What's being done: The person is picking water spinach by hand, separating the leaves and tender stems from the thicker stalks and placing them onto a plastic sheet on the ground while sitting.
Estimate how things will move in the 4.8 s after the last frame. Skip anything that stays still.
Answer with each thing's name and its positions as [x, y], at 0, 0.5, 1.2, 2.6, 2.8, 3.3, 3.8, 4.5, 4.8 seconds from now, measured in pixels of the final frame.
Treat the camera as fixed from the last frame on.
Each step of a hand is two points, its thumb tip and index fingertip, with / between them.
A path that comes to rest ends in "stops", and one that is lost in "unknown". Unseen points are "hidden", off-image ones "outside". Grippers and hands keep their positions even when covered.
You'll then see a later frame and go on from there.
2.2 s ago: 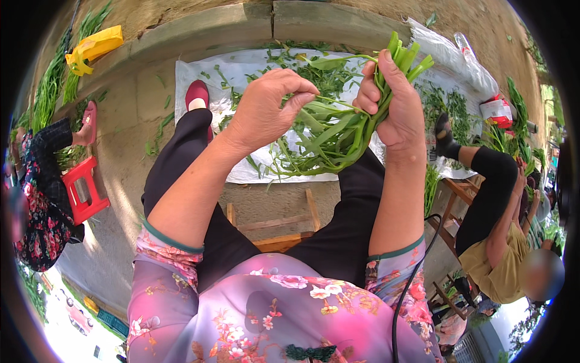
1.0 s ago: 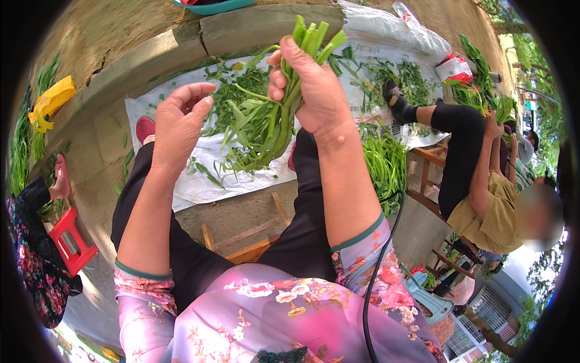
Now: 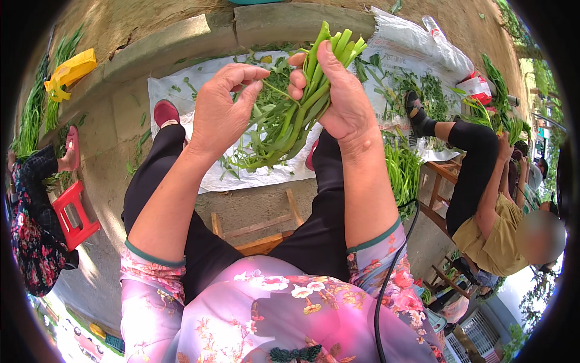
bunch of water spinach: [297, 107] [297, 114] [304, 106] [312, 101] [315, 98] [318, 95] [316, 96] [321, 94] [313, 101]
left hand: [258, 84]/[265, 75] [262, 91]/[270, 83] [261, 90]/[260, 88] [287, 122]/[275, 109] [289, 124]/[274, 114] [282, 120]/[274, 116] [284, 121]/[272, 120] [288, 117]/[275, 115] [265, 93]/[258, 93]
right hand: [330, 42]/[296, 62] [333, 43]/[302, 62] [342, 43]/[311, 58] [360, 46]/[335, 54] [361, 46]/[336, 54] [354, 45]/[331, 53] [364, 45]/[329, 51] [362, 45]/[342, 52] [376, 49]/[360, 58]

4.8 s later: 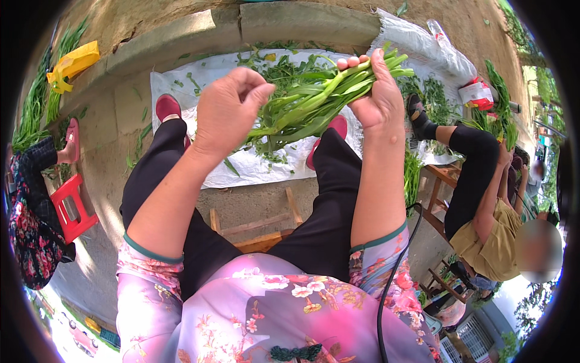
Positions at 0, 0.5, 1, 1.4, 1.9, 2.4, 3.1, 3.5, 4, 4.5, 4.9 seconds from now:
bunch of water spinach: [317, 100] [316, 97] [315, 99] [300, 104] [299, 104] [296, 104] [295, 106] [295, 107] [301, 103] [305, 102] [297, 106]
left hand: [269, 90]/[262, 90] [270, 104]/[269, 100] [289, 97]/[289, 91] [298, 87]/[294, 78] [296, 85]/[291, 79] [294, 80]/[289, 79] [284, 85]/[279, 90] [283, 86]/[277, 92] [274, 71]/[267, 72] [230, 66]/[232, 58] [244, 75]/[256, 61]
right hand: [381, 50]/[365, 59] [384, 51]/[370, 58] [361, 47]/[350, 55] [317, 53]/[308, 63] [316, 54]/[301, 61] [304, 60]/[297, 64] [293, 65]/[289, 70] [293, 66]/[291, 69] [314, 57]/[308, 63] [353, 48]/[336, 57] [341, 45]/[320, 60]

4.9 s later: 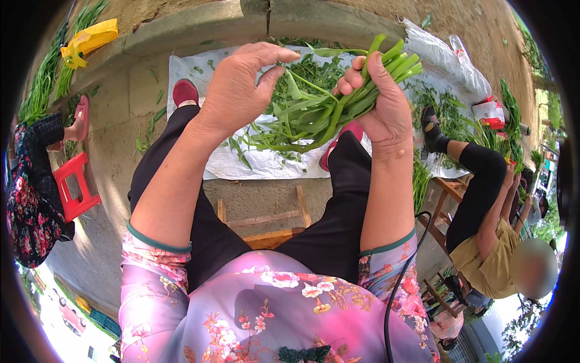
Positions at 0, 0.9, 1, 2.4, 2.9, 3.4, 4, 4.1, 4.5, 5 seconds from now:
bunch of water spinach: [331, 107] [331, 109] [331, 108] [347, 90] [350, 94] [351, 92] [356, 92] [356, 92] [354, 90] [355, 86]
left hand: [281, 68]/[294, 56] [296, 76]/[294, 73] [298, 72]/[295, 72] [274, 67]/[272, 60] [310, 110]/[311, 102] [312, 124]/[307, 116] [322, 114]/[319, 105] [321, 113]/[317, 107] [313, 108]/[313, 107] [269, 69]/[266, 70]
right hand: [381, 55]/[358, 65] [377, 50]/[359, 61] [378, 50]/[360, 61] [442, 81]/[432, 84] [439, 78]/[428, 82] [440, 79]/[430, 82] [440, 80]/[429, 82] [440, 81]/[429, 82] [439, 81]/[429, 83] [453, 92]/[444, 92]

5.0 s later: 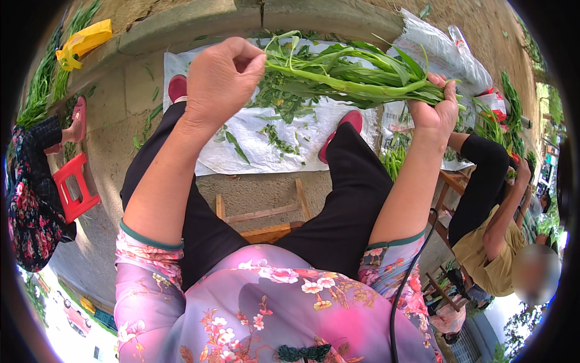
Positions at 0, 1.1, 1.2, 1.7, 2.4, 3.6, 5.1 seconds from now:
bunch of water spinach: [352, 74] [354, 70] [353, 68] [353, 75] [342, 73] stops
left hand: [261, 59]/[258, 60] [286, 85]/[288, 70] [289, 86]/[290, 73] [280, 93]/[276, 88] [241, 79]/[239, 83] [273, 93]/[270, 78] [250, 81]/[254, 82]

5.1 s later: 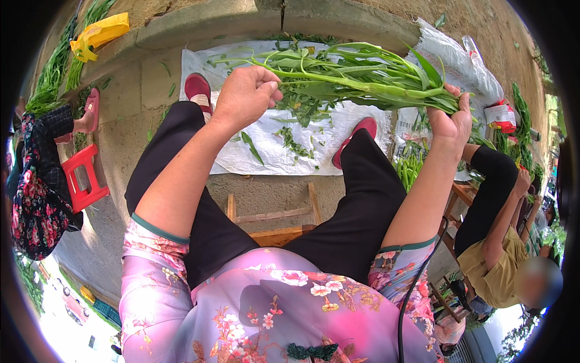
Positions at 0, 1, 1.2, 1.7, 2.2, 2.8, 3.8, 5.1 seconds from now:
left hand: [272, 83]/[276, 84] [293, 101]/[294, 90] [311, 108]/[307, 92] [314, 108]/[310, 107] [300, 102]/[299, 101] [298, 94]/[299, 95] [321, 105]/[316, 93] [305, 94]/[306, 96]

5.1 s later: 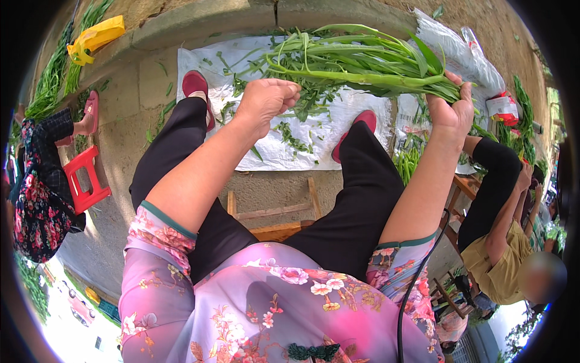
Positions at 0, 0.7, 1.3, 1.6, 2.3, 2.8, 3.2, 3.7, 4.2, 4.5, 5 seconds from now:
bunch of water spinach: [364, 64] [359, 63] [359, 64] [359, 64] [365, 61] [357, 61] [357, 66] [367, 68] [386, 59] [385, 59] [397, 48]
left hand: [298, 87]/[299, 89] [313, 91]/[309, 85] [311, 92]/[309, 93] [307, 88]/[308, 90] [305, 86]/[302, 92] [302, 79]/[307, 79] [306, 84]/[306, 89] [298, 92]/[299, 99] [289, 87]/[291, 92] [283, 83]/[285, 88] [255, 74]/[258, 78]
right hand: [467, 82]/[459, 83] [460, 75]/[452, 76] [461, 75]/[453, 76] [462, 76]/[454, 76] [467, 81]/[459, 80] [457, 72]/[448, 72] [457, 74]/[447, 73] [461, 70]/[446, 68] [485, 77]/[461, 69] [486, 76]/[466, 76] [498, 99]/[486, 104]

